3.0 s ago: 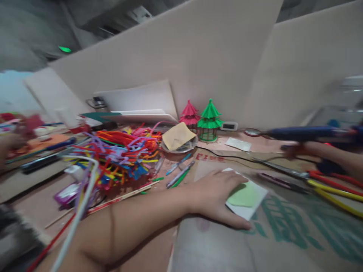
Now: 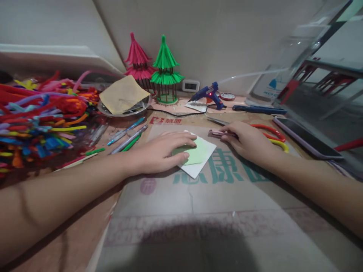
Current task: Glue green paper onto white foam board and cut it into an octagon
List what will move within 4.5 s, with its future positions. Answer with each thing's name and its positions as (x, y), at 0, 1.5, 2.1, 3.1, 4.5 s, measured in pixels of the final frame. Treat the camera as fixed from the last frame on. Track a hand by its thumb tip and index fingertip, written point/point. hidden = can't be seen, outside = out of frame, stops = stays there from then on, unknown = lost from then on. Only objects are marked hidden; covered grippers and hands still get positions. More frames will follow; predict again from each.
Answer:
pink tweezers: (223, 135) (201, 161) (199, 158) (201, 160) (206, 157)
right hand: (223, 134)/(217, 133) (202, 161)/(195, 161) (200, 158)/(189, 159) (203, 159)/(192, 161) (207, 156)/(199, 158)

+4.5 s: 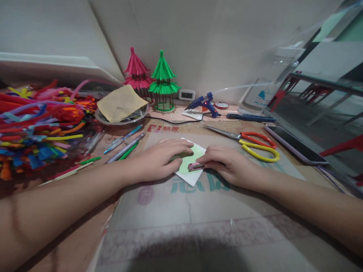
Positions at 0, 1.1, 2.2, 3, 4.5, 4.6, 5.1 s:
pink tweezers: (203, 165) (200, 168) (206, 157) (206, 162) (203, 160) (203, 159) (216, 146)
left hand: (181, 160)/(192, 156) (185, 160)/(195, 156) (201, 163)/(193, 156) (196, 154)/(203, 161) (197, 148)/(193, 166) (196, 148)/(192, 165) (194, 149)/(188, 153)
right hand: (204, 164)/(197, 166) (201, 168)/(193, 170) (208, 155)/(203, 158) (201, 159)/(201, 157) (202, 159)/(198, 157) (202, 159)/(198, 157) (253, 132)/(205, 148)

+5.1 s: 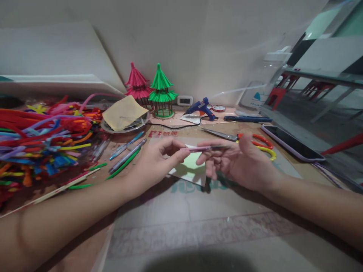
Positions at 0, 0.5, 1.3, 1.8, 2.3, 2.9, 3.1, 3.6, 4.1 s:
pink tweezers: (209, 148) (213, 156) (214, 156) (219, 155) (210, 165) (220, 153) (220, 158) (216, 165) (220, 153)
left hand: (190, 152)/(185, 156) (198, 167)/(194, 170) (197, 169)/(202, 172) (190, 164)/(191, 163) (186, 166)/(187, 166) (200, 165)/(195, 165) (203, 168)/(201, 169) (191, 178)/(196, 181) (198, 169)/(196, 169)
right hand: (237, 135)/(199, 150) (205, 155)/(201, 161) (209, 154)/(204, 159) (213, 156)/(213, 161) (209, 168)/(209, 169) (220, 153)/(217, 157) (217, 159)/(212, 164) (214, 167)/(208, 172) (220, 153)/(219, 157)

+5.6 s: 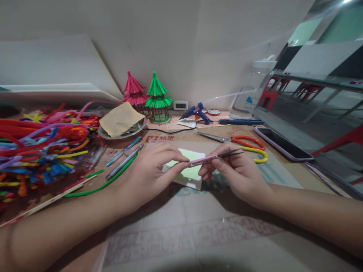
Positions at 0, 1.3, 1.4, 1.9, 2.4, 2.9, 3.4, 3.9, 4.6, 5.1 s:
white foam board with green paper: (186, 168) (188, 167) (188, 165) (187, 164) (185, 164) (186, 164) (193, 156) stops
pink tweezers: (214, 157) (219, 147) stops
left hand: (186, 164)/(187, 165) (190, 190)/(191, 164) (187, 185)/(190, 165) (183, 184)/(187, 175) (181, 185)/(183, 149) (181, 183)/(186, 155) (183, 172)/(179, 132) (185, 165)/(185, 151) (176, 163)/(187, 138) (179, 159)/(183, 139)
right hand: (212, 158)/(213, 162) (214, 142)/(209, 135) (212, 147)/(203, 143) (206, 173)/(192, 177) (208, 170)/(193, 168) (209, 155)/(201, 151) (205, 152)/(203, 135) (207, 153)/(203, 140) (211, 161)/(198, 149) (203, 150)/(194, 148)

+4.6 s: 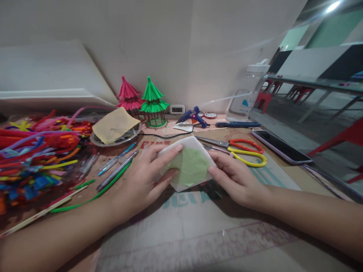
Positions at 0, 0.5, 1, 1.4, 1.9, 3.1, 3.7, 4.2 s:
blue hot glue gun: (192, 115) (192, 115) (192, 115) (192, 115) (192, 115) (192, 116) (216, 118) (222, 163)
white foam board with green paper: (188, 163) (189, 163) (189, 168) (188, 172) (187, 175) (181, 169) (180, 171) (179, 172)
left hand: (172, 171)/(183, 145) (176, 167)/(179, 145) (191, 198)/(188, 172) (190, 189)/(186, 174) (190, 190)/(185, 176) (186, 188)/(178, 170) (179, 174)/(177, 171) (175, 172)/(174, 171)
right hand: (209, 169)/(195, 157) (200, 156)/(191, 154) (199, 159)/(192, 147) (196, 164)/(188, 150) (197, 170)/(187, 153) (193, 125)/(196, 121) (205, 130)/(205, 133) (218, 177)/(223, 172)

